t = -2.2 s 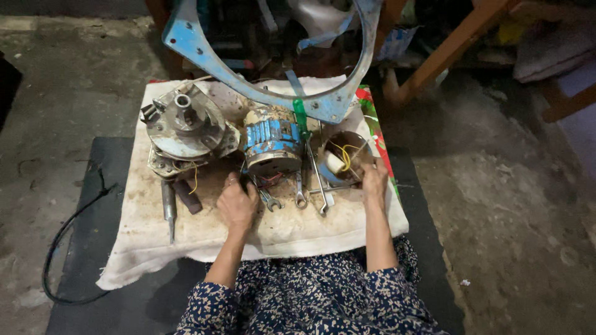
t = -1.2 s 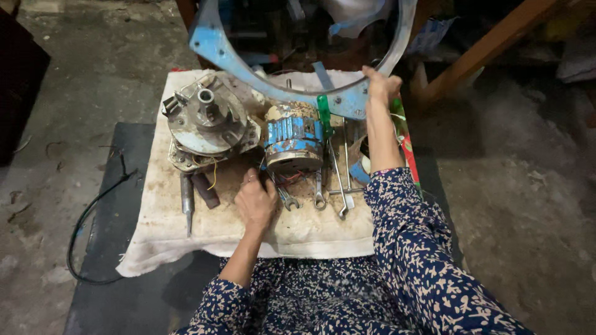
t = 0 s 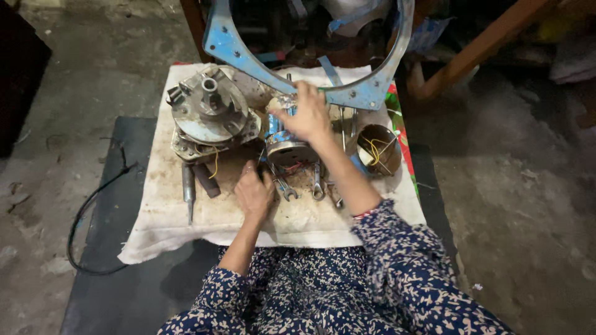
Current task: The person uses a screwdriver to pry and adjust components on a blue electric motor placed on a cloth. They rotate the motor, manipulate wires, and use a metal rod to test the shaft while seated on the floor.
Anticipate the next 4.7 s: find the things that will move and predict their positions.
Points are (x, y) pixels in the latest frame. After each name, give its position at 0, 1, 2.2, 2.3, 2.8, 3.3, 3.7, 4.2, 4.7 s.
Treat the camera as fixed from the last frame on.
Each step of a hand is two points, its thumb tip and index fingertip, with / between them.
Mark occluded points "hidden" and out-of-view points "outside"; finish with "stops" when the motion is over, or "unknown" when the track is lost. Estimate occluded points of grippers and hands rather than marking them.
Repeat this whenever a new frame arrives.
blue electric motor: (288, 132) (289, 131) (295, 138) (298, 143) (295, 149) (303, 146) (300, 141) stops
long thin metal rod: hidden (260, 158) (263, 156) (263, 158) (263, 171) (263, 188) (262, 182) (261, 167) (262, 165)
left hand: (264, 170)/(256, 165) (278, 163)/(275, 157) (273, 148)/(276, 169) (272, 153)/(281, 164) (273, 166)/(279, 170) (259, 173)/(276, 163) (258, 170)/(276, 160) (256, 165)/(272, 155) (260, 166)/(272, 153)
right hand: (270, 111)/(297, 80) (271, 144)/(289, 90) (285, 160)/(321, 122) (291, 161)/(325, 127) (318, 145)/(326, 132) (280, 183)/(338, 152) (284, 173)/(334, 138) (281, 174)/(325, 141) (280, 177)/(306, 144)

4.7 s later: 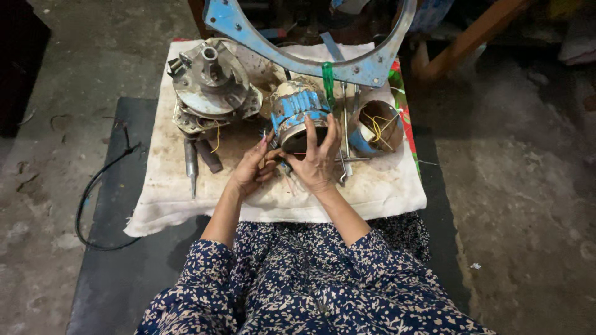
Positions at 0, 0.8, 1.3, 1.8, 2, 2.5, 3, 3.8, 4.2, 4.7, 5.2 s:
blue electric motor: (301, 114) (296, 120) (301, 130) (307, 151) (303, 149) (312, 149) (312, 150) (312, 151) (312, 150) (309, 145) (303, 128)
long thin metal rod: (264, 141) (268, 143) (271, 147) (271, 150) (267, 150) (293, 120) (273, 103) (273, 104) (273, 97) (280, 96) (269, 80)
left hand: (263, 141)/(275, 130) (269, 145)/(277, 136) (279, 154)/(280, 136) (276, 164)/(277, 152) (272, 163)/(277, 153) (275, 131)/(280, 114) (275, 99)/(274, 96) (275, 98)/(273, 94) (279, 95)/(276, 93) (293, 108)/(278, 83) (280, 77)/(262, 63)
right hand: (283, 153)/(310, 118) (276, 65)/(283, 73) (299, 83)/(300, 95) (315, 111)/(306, 112) (307, 108)/(300, 110) (328, 124)/(314, 128) (331, 120)/(316, 127) (331, 121)/(317, 128) (332, 121)/(317, 126) (329, 104)/(312, 110) (312, 77)/(304, 84)

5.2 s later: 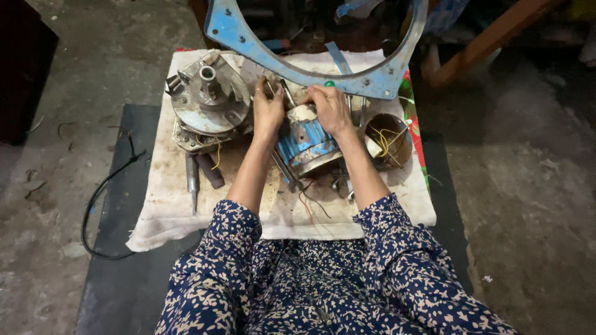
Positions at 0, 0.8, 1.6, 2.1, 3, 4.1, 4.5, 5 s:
long thin metal rod: (271, 90) hidden hidden hidden (293, 95) stops
left hand: (282, 87)/(264, 74) (280, 83)/(270, 78) (280, 90)/(272, 84) (269, 68)/(258, 62) (291, 71)/(295, 76) (288, 79)/(294, 80) (289, 78)/(295, 82) (297, 71)/(299, 79)
right hand: (314, 88)/(307, 95) (305, 103)/(304, 88) (306, 103)/(304, 90) (308, 106)/(308, 92) (321, 113)/(323, 99) stops

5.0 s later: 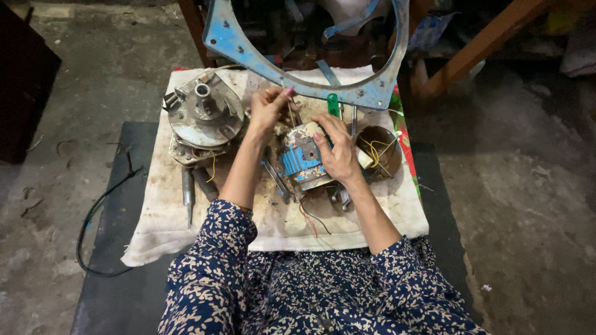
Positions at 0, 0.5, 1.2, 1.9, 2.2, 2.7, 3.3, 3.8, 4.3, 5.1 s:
long thin metal rod: (291, 113) (290, 115) (285, 111) (284, 106) (286, 110) (285, 113) (271, 108) (273, 106) (280, 106) (292, 110)
left hand: (291, 90)/(294, 98) (299, 100)/(288, 109) (284, 99)/(287, 105) (284, 91)/(287, 97) (288, 95)/(290, 102) (298, 99)/(285, 109) (279, 104)/(282, 111) (290, 104)/(274, 116) (284, 110)/(282, 115) (292, 111)/(291, 119)
right hand: (315, 132)/(316, 118) (314, 133)/(315, 118) (314, 131)/(315, 116) (314, 132)/(315, 116) (314, 132)/(314, 117) (313, 131)/(313, 116) (305, 130)/(303, 115) (305, 131)/(303, 117) (303, 130)/(302, 116) (314, 145)/(318, 126)

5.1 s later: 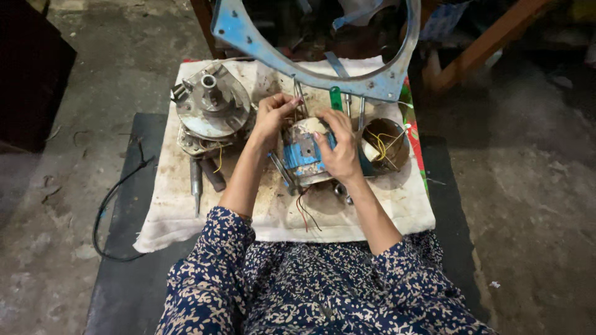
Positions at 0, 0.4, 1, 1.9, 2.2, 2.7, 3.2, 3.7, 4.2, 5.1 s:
blue electric motor: (309, 152) (311, 157) (316, 168) (301, 160) (298, 153) stops
long thin metal rod: (296, 100) (293, 99) (290, 108) (246, 162) (245, 158) (250, 162) (265, 152) stops
left hand: (295, 101)/(295, 109) (297, 110)/(293, 116) (306, 137)/(315, 131) (263, 157)/(271, 147) (264, 150)/(272, 141) (270, 174)/(260, 167) (254, 160)/(260, 146) (241, 165)/(247, 156) (251, 163)/(257, 155) (253, 162)/(259, 154)
right hand: (316, 134)/(320, 115) (320, 140)/(322, 120) (330, 163)/(336, 137) (312, 132)/(308, 132) (305, 116)/(302, 124) (359, 113)/(321, 113) (314, 104)/(309, 115) (312, 107)/(311, 116) (310, 111)/(314, 125) (309, 113)/(312, 122)

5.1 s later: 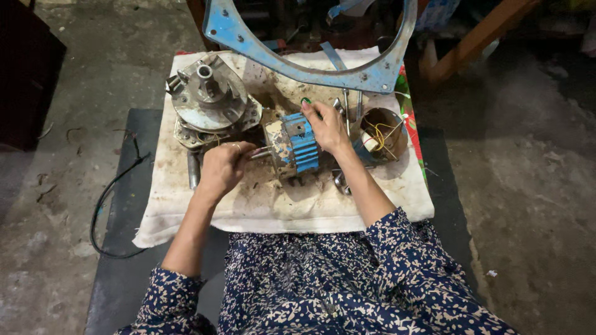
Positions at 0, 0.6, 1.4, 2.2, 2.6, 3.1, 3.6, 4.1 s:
long thin metal rod: (258, 150) (262, 150) (232, 160) (248, 151) (256, 146) stops
left hand: (248, 155)/(254, 147) (256, 153)/(255, 151) (297, 134)/(273, 110) (270, 134)/(254, 113) (243, 152)/(244, 146) (246, 153)/(246, 159) (245, 153)/(248, 154) (247, 155)/(246, 152)
right hand: (304, 104)/(307, 114) (317, 110)/(308, 107) (310, 113)/(304, 104) (312, 118)/(305, 105) (312, 119)/(305, 106) (320, 131)/(316, 101) (312, 117)/(304, 106) (317, 126)/(312, 98)

